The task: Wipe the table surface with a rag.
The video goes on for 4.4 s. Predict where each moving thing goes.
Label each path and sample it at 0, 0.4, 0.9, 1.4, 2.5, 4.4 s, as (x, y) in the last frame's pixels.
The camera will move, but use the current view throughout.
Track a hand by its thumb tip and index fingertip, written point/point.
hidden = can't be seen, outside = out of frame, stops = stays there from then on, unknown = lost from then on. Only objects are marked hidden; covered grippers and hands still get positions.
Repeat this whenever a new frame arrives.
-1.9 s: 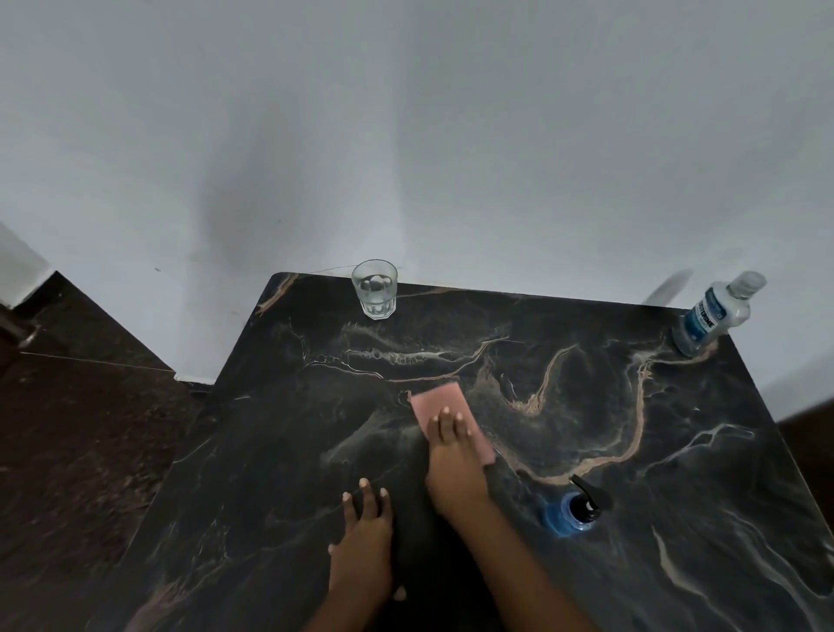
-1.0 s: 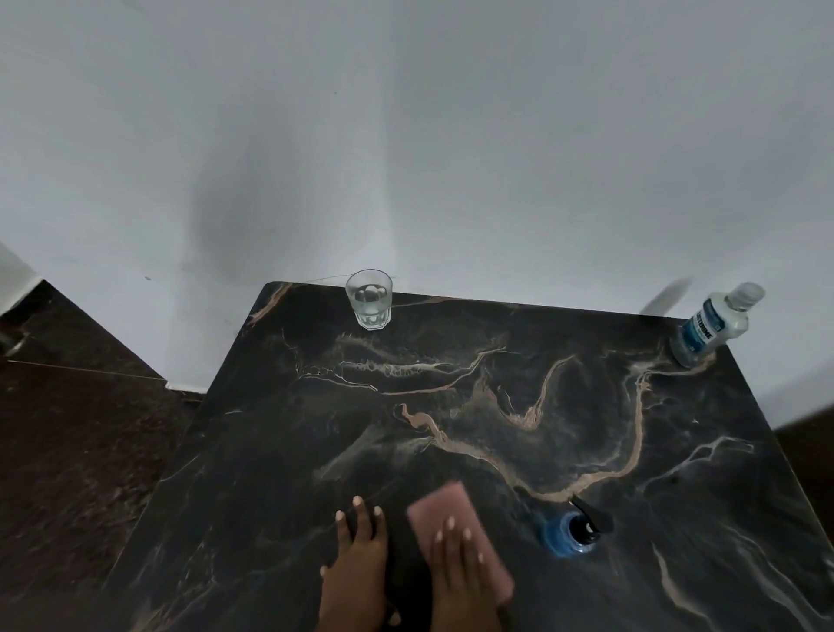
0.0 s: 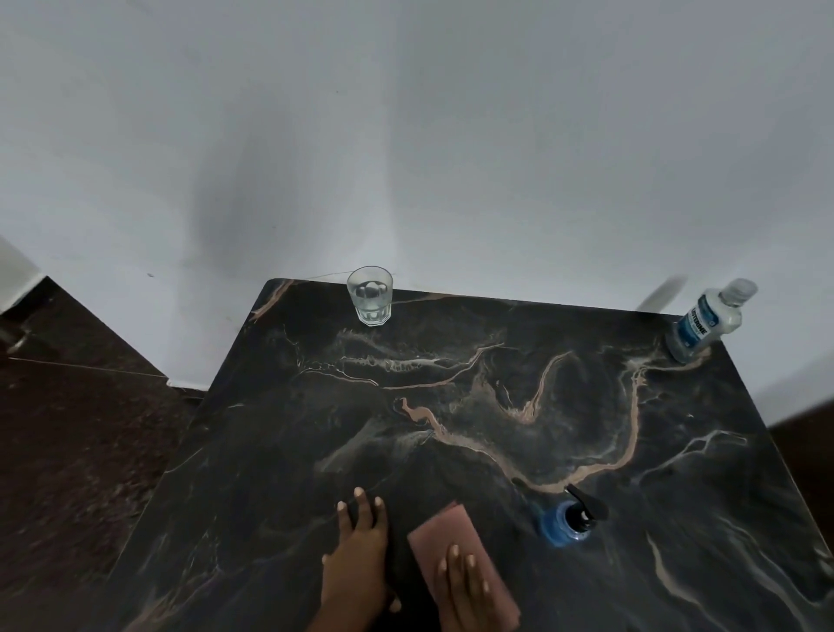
folded pink rag: (464, 571) (429, 388) (423, 453) (438, 508) (412, 377) (372, 394)
left hand: (390, 603)/(377, 489) (386, 601)/(378, 492) (388, 589)/(377, 494) (388, 588)/(375, 492) (387, 600)/(378, 491) (366, 508)/(371, 460)
right hand: (458, 570)/(453, 549) (421, 414)/(418, 371) (419, 495)/(407, 448) (429, 543)/(423, 483) (427, 405)/(400, 378) (389, 420)/(360, 385)

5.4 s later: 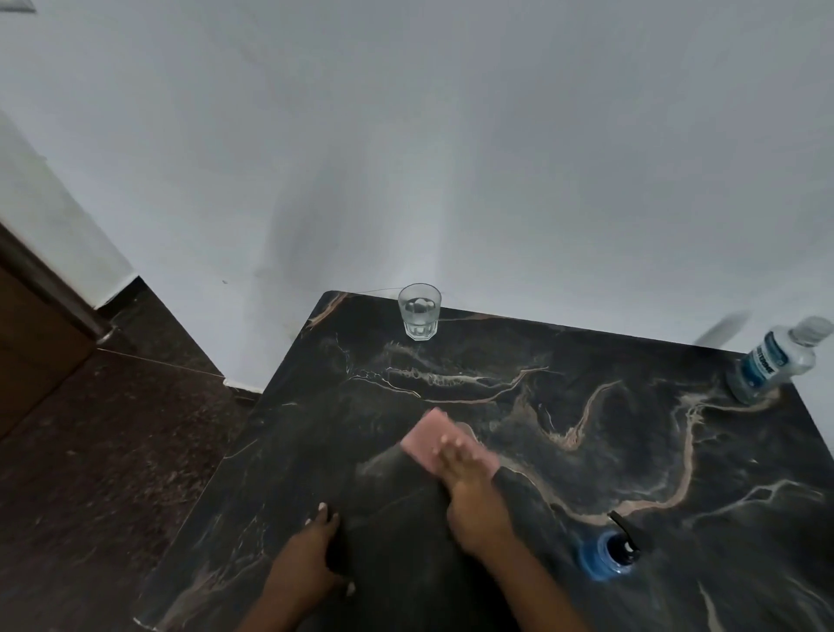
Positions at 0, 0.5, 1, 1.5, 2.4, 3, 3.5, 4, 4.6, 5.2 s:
folded pink rag: (450, 447) (435, 476) (478, 526) (509, 514) (479, 437) (500, 457) (520, 477) (450, 408) (503, 403) (362, 413)
left hand: (347, 582)/(339, 497) (334, 590)/(336, 494) (338, 587)/(334, 492) (339, 587)/(335, 493) (339, 591)/(338, 494) (338, 587)/(338, 493) (343, 586)/(338, 493) (335, 588)/(339, 496) (343, 579)/(339, 502) (339, 515)/(344, 487)
right hand: (464, 488)/(439, 437) (449, 498)/(453, 448) (479, 528)/(469, 489) (504, 555)/(498, 487) (466, 432)/(494, 401) unknown

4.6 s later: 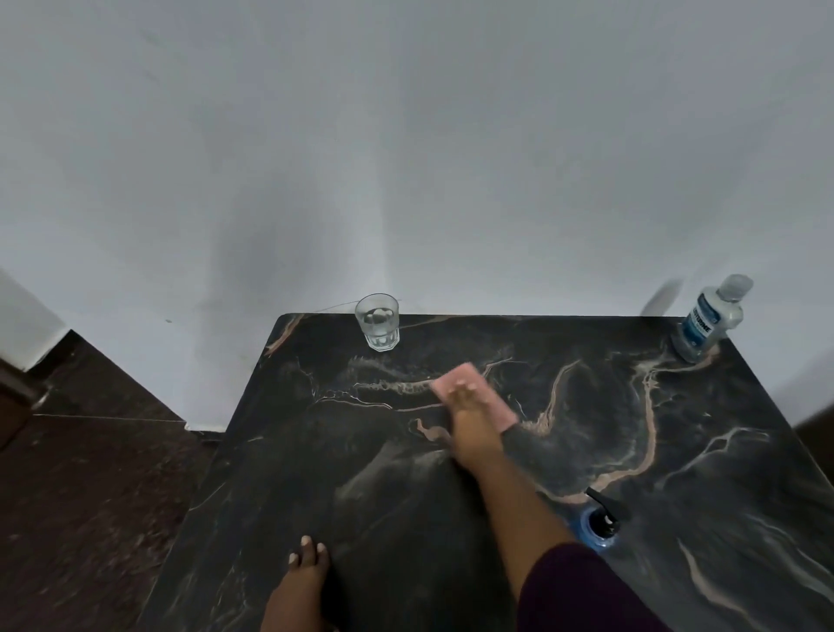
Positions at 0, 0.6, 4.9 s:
folded pink rag: (473, 400) (334, 435) (586, 427)
left hand: (336, 612)/(322, 532) (322, 545)/(324, 515) outside/(415, 560)
right hand: (460, 417)/(457, 377) (329, 454)/(323, 420) (589, 453)/(559, 411)

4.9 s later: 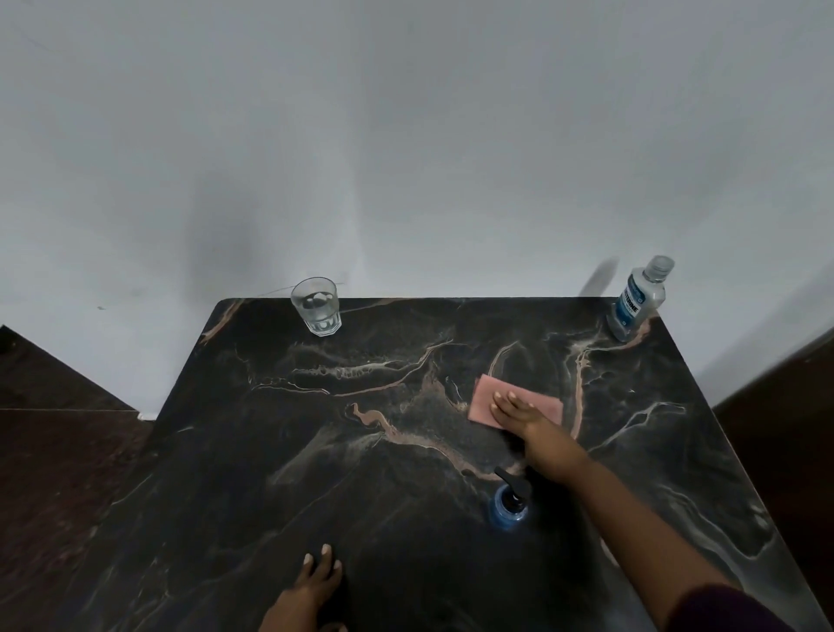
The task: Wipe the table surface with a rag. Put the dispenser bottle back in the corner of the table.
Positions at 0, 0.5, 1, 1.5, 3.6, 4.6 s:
folded pink rag: (516, 407) (476, 457) (429, 517) (414, 414) (368, 519) (367, 521)

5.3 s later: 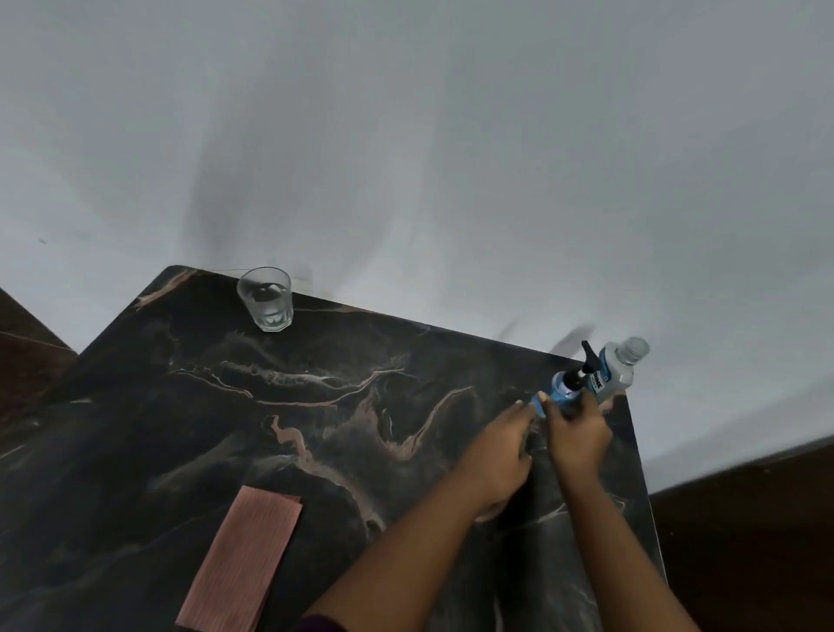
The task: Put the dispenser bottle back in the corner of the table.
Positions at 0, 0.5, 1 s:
blue pump dispenser bottle: (563, 388) (557, 373) (558, 370)
left hand: (524, 451)/(534, 400) (499, 485)/(511, 458) (409, 593)/(420, 568)
right hand: (543, 397)/(561, 392) (539, 374)/(558, 374) (533, 418)/(559, 408)

